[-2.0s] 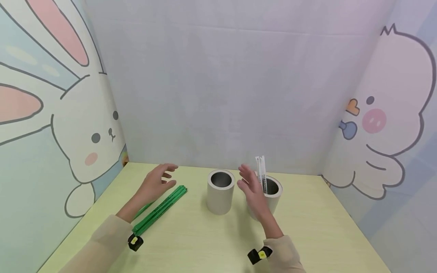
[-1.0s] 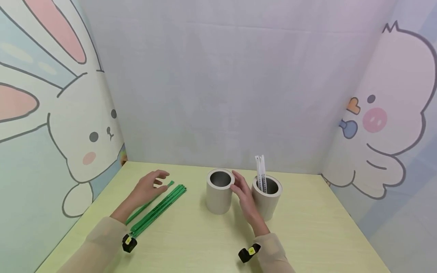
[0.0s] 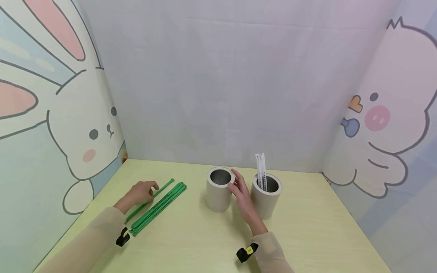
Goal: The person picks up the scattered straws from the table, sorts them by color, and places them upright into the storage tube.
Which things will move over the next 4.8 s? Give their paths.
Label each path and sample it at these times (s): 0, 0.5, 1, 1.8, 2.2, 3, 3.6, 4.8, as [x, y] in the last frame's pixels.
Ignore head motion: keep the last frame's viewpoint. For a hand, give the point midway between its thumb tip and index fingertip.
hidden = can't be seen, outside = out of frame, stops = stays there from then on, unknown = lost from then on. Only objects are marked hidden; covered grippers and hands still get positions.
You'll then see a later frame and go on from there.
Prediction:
green wrapped straw: [151, 199] [153, 197] [159, 185] [190, 157] [208, 141] [213, 159] [224, 176] [224, 176]
left hand: [152, 196] [151, 197] [160, 182] [189, 154] [206, 140] [212, 154] [201, 155] [163, 196]

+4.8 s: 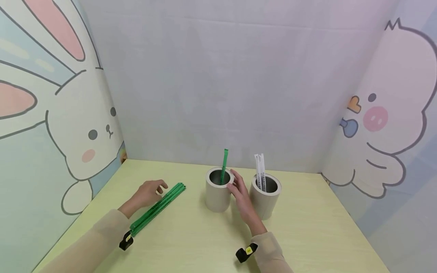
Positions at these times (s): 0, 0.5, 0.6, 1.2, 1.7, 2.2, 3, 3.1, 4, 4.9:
green wrapped straw: [156, 205] [155, 205] [155, 205] [157, 197] [168, 180] [182, 167] [206, 143] [209, 149] [217, 175] [217, 175]
left hand: [162, 196] [157, 201] [157, 201] [157, 195] [167, 179] [179, 164] [204, 141] [206, 145] [206, 159] [172, 176]

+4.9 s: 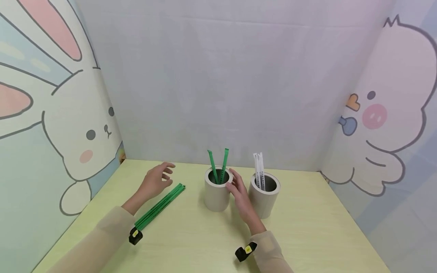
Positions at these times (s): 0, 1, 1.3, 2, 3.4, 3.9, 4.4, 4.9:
green wrapped straw: [156, 206] [155, 206] [154, 205] [155, 196] [197, 149] [202, 147] [207, 159] [219, 175]
left hand: [171, 176] [155, 203] [154, 204] [155, 194] [194, 150] [201, 147] [205, 156] [198, 158]

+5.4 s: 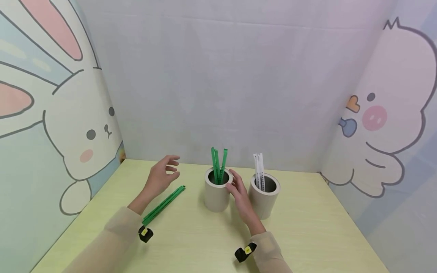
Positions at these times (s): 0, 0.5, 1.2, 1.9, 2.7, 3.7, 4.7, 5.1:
green wrapped straw: [156, 209] [156, 209] [156, 209] [156, 205] [166, 186] [198, 147] [211, 174] [211, 175]
left hand: [178, 166] [166, 187] [159, 204] [156, 204] [166, 183] [194, 146] [203, 159] [196, 161]

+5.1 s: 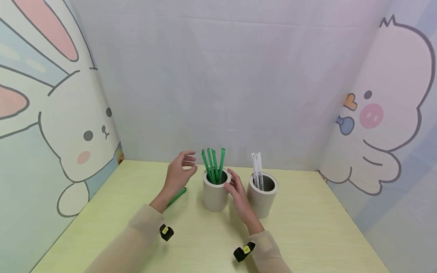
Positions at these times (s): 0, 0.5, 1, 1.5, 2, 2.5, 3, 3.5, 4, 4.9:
green wrapped straw: [168, 204] [168, 204] [168, 204] [156, 210] [155, 208] [163, 193] [176, 177] [191, 157] [204, 144] [206, 159]
left hand: [194, 161] [177, 180] [163, 202] [157, 208] [157, 204] [164, 190] [174, 175] [189, 156] [202, 144] [203, 155]

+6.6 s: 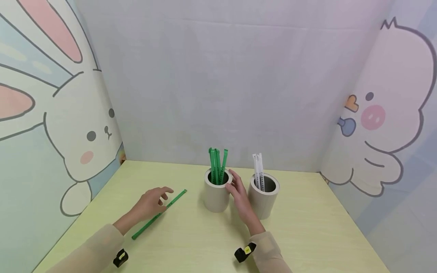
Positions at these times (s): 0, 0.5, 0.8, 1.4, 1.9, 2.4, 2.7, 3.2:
green wrapped straw: [160, 214] [160, 214] [159, 214] [165, 200] [178, 183] [191, 164] [196, 151] [204, 145]
left hand: [167, 203] [162, 213] [161, 213] [166, 198] [176, 182] [187, 165] [192, 153] [201, 147]

